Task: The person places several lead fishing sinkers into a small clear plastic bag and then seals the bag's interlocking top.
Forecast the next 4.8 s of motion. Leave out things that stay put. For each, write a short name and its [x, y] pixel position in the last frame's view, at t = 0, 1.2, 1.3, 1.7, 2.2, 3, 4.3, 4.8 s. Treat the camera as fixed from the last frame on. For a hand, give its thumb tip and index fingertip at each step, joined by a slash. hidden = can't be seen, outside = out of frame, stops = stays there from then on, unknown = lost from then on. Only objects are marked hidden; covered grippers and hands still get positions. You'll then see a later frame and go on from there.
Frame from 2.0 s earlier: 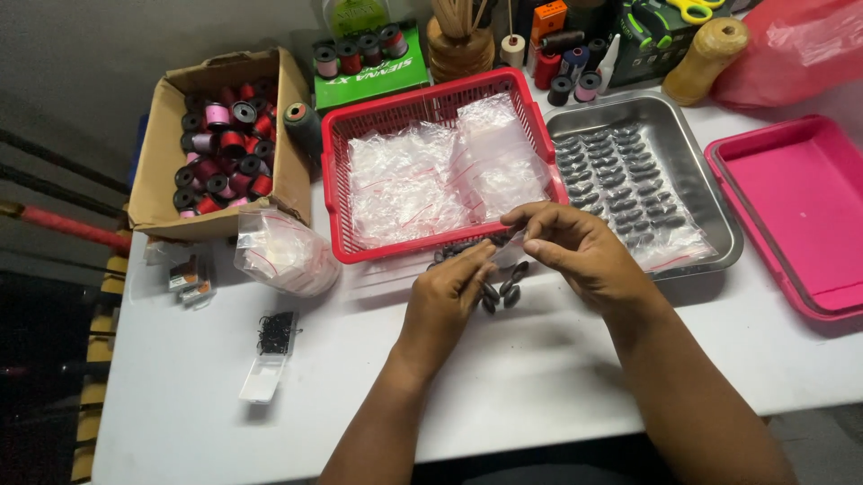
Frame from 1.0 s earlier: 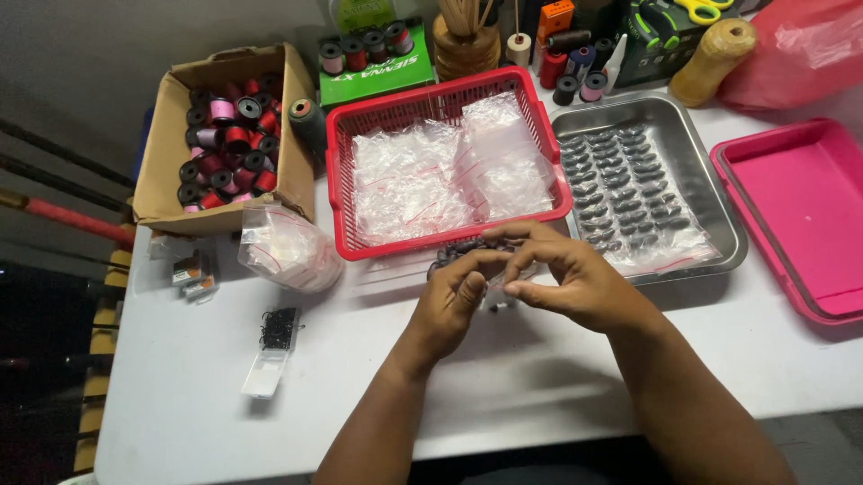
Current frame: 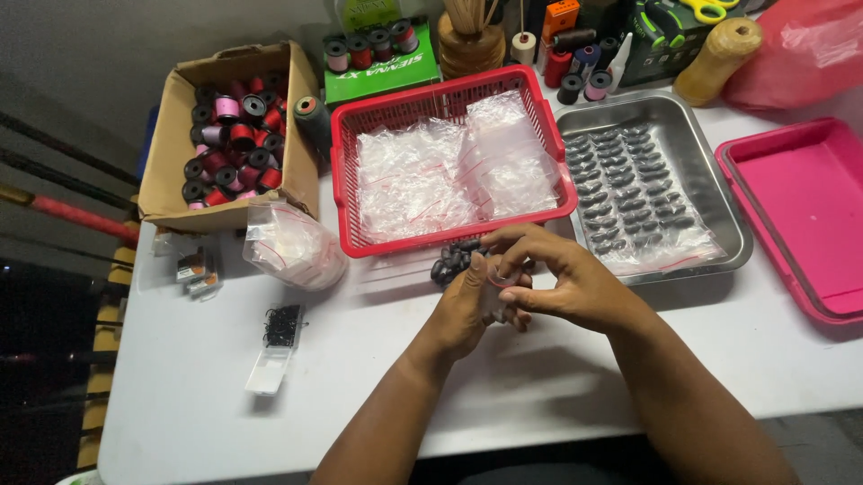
small clear zip bag: [495, 294] [498, 294] [498, 294] [477, 276] [429, 258] [408, 255] [417, 255] [431, 257]
gray oval lead sinker: hidden hidden hidden [485, 301] [447, 279] [428, 274] [435, 276] [448, 279]
left hand: [476, 254]/[529, 277] [488, 257]/[537, 261] [488, 258]/[535, 259] [448, 240]/[505, 248] [385, 231]/[445, 219] [359, 231]/[419, 214] [369, 231]/[431, 216] [385, 231]/[447, 220]
right hand: [501, 300]/[502, 280] [507, 286]/[501, 280] [508, 285]/[499, 280] [540, 256]/[511, 235] [562, 225]/[538, 204] [487, 281]/[485, 273] [478, 275]/[469, 276] [517, 246]/[510, 230]

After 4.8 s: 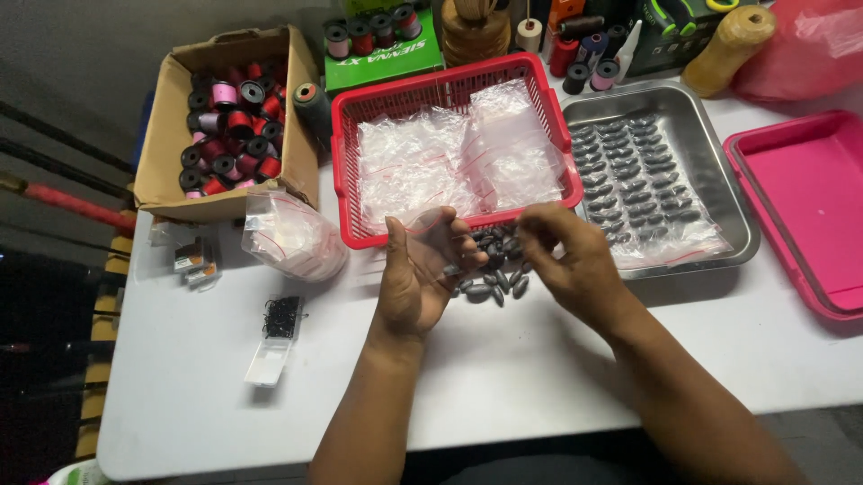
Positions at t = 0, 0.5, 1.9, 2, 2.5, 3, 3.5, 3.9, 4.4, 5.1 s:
small clear zip bag: [433, 248] [441, 251] [483, 266] [488, 267] [494, 270] [500, 273] [506, 276] [497, 272] [501, 272] [514, 250]
gray oval lead sinker: [450, 271] [458, 273] [492, 290] [496, 293] [501, 296] [505, 299] [511, 303] [508, 298] [508, 297] hidden
gray oval lead sinker: hidden [570, 197] [574, 198] [570, 198] [565, 191] [545, 207] [517, 254] [496, 290] [497, 290] hidden
left hand: [386, 221]/[449, 210] [396, 221]/[461, 214] [444, 229]/[508, 234] [450, 231]/[514, 238] [458, 233]/[522, 243] [466, 233]/[528, 248] [475, 236]/[533, 255] [462, 232]/[523, 247] [471, 238]/[524, 246] [532, 275]/[531, 255]
right hand: [521, 237]/[515, 221] [577, 196]/[579, 194] [582, 205]/[584, 184] [582, 202]/[581, 185] [576, 194]/[571, 180] [556, 204]/[547, 202] [517, 237]/[513, 234] [519, 236]/[507, 228] [513, 252]/[509, 242] [537, 233]/[538, 234]

